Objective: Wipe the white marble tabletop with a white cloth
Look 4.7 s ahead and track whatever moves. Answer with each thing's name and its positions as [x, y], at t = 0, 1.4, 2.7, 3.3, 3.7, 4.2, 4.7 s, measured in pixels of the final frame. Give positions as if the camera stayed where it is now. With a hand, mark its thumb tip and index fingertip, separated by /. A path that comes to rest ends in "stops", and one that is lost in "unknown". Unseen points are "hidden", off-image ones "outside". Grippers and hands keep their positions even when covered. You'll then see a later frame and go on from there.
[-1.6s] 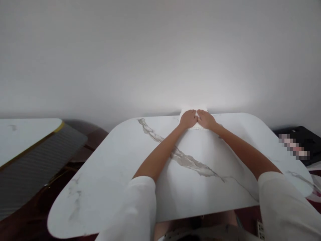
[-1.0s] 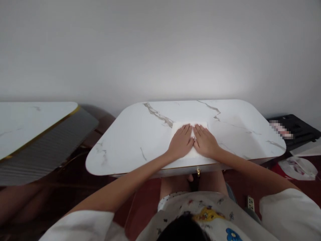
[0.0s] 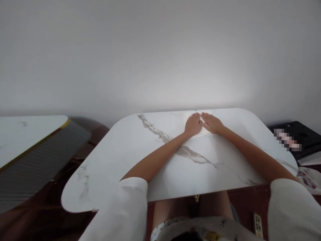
white cloth: [201, 124] [235, 172] [224, 114] [238, 156] [262, 165] [235, 125] [241, 114]
left hand: [200, 120]/[200, 115] [237, 170]/[232, 152] [226, 113]/[224, 107] [240, 156]/[237, 141] [265, 163]/[258, 146] [237, 122]/[233, 114] [244, 113]/[241, 107]
right hand: [205, 123]/[201, 115] [244, 171]/[234, 154] [227, 113]/[225, 108] [245, 156]/[238, 141] [271, 163]/[260, 147] [239, 123]/[234, 115] [246, 114]/[241, 108]

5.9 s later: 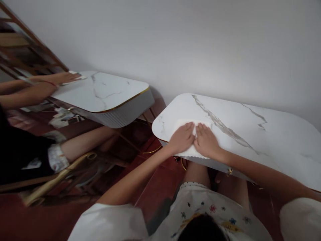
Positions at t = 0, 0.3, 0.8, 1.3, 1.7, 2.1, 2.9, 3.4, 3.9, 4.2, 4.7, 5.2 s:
white cloth: [193, 139] [162, 124] [180, 98] [194, 100] [177, 119] [189, 132] [205, 98] [214, 106] [200, 133] [218, 142] [221, 117] [223, 104]
left hand: [193, 134]/[195, 125] [162, 119]/[166, 115] [179, 96]/[182, 94] [194, 99]/[196, 96] [178, 116]/[181, 110] [190, 129]/[191, 120] [204, 96]/[206, 95] [214, 105]/[217, 102] [202, 130]/[204, 121] [220, 139]/[222, 128] [222, 114]/[223, 108] [226, 101]/[226, 101]
right hand: [194, 138]/[195, 121] [162, 121]/[165, 112] [180, 97]/[182, 92] [195, 100]/[198, 95] [179, 119]/[183, 110] [191, 132]/[192, 121] [206, 98]/[207, 93] [215, 107]/[217, 101] [204, 135]/[205, 123] [223, 143]/[222, 130] [224, 117]/[223, 109] [226, 103]/[226, 98]

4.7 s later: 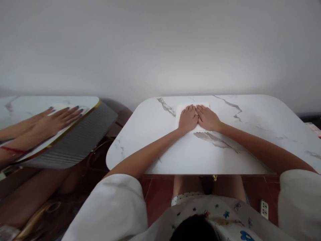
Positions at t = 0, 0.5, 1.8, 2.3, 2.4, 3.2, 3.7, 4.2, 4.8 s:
white cloth: [195, 117] [196, 100] [227, 145] [212, 109] [211, 105] [227, 118] [247, 158] [244, 118] [244, 101]
left hand: [195, 115]/[196, 106] [197, 97]/[198, 95] [231, 143]/[229, 129] [214, 107]/[214, 100] [213, 102]/[212, 96] [231, 116]/[231, 108] [253, 154]/[249, 137] [249, 117]/[249, 108] [247, 99]/[247, 94]
right hand: [198, 117]/[196, 107] [198, 99]/[197, 93] [234, 145]/[229, 130] [216, 108]/[213, 100] [216, 104]/[213, 97] [233, 118]/[230, 108] [256, 157]/[249, 139] [250, 119]/[247, 109] [247, 100]/[245, 94]

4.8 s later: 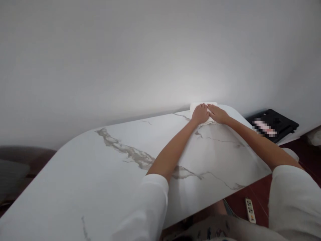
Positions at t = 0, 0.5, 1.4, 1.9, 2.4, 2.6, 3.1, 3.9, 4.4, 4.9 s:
white cloth: [205, 113] [222, 144] [222, 129] [217, 110] [244, 129] [252, 145] [147, 217] [54, 174] [104, 130] [82, 176]
left hand: [207, 112]/[206, 106] [226, 142]/[223, 130] [226, 126]/[223, 117] [221, 107]/[218, 102] [250, 127]/[245, 118] [258, 146]/[253, 132] [148, 219]/[152, 186] [54, 169]/[67, 154] [102, 128]/[109, 121] [77, 175]/[89, 158]
right hand: [207, 113]/[205, 106] [228, 144]/[221, 131] [227, 127]/[221, 118] [221, 108]/[216, 102] [251, 128]/[243, 120] [259, 146]/[250, 134] [151, 221]/[153, 188] [47, 176]/[57, 157] [101, 130]/[106, 121] [77, 180]/[88, 158]

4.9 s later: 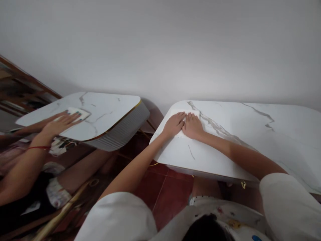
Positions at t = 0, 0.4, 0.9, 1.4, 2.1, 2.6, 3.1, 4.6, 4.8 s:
white cloth: [184, 123] [186, 151] [199, 121] [208, 105] [204, 138] [234, 162] [217, 118] [267, 164] [276, 148]
left hand: [183, 121]/[187, 115] [187, 146]/[189, 135] [201, 117]/[203, 112] [208, 101]/[210, 99] [206, 137]/[207, 127] [237, 157]/[234, 142] [222, 115]/[221, 109] [274, 163]/[270, 145] [283, 145]/[278, 133]
right hand: [184, 124]/[187, 115] [190, 151]/[190, 136] [202, 120]/[202, 112] [210, 104]/[211, 98] [208, 141]/[209, 128] [241, 160]/[234, 142] [224, 117]/[220, 109] [282, 168]/[272, 147] [288, 150]/[278, 134]

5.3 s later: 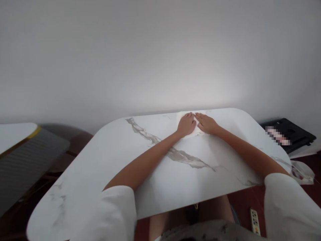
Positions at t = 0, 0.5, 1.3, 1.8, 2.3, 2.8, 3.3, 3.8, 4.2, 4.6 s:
white cloth: [192, 125] [203, 115] [247, 162] [214, 124] [218, 114] [233, 140] [258, 151] [231, 123] [235, 115] [261, 142]
left hand: [194, 120]/[195, 115] [205, 113]/[205, 108] [250, 159]/[244, 146] [216, 120]/[216, 116] [220, 111]/[220, 108] [237, 138]/[235, 128] [266, 151]/[261, 139] [237, 120]/[235, 114] [240, 112]/[238, 108] [268, 140]/[263, 130]
right hand: [199, 123]/[194, 115] [209, 116]/[206, 109] [254, 157]/[242, 144] [218, 121]/[215, 115] [222, 112]/[218, 106] [239, 138]/[233, 128] [266, 150]/[258, 137] [238, 120]/[233, 113] [240, 113]/[235, 107] [269, 141]/[262, 131]

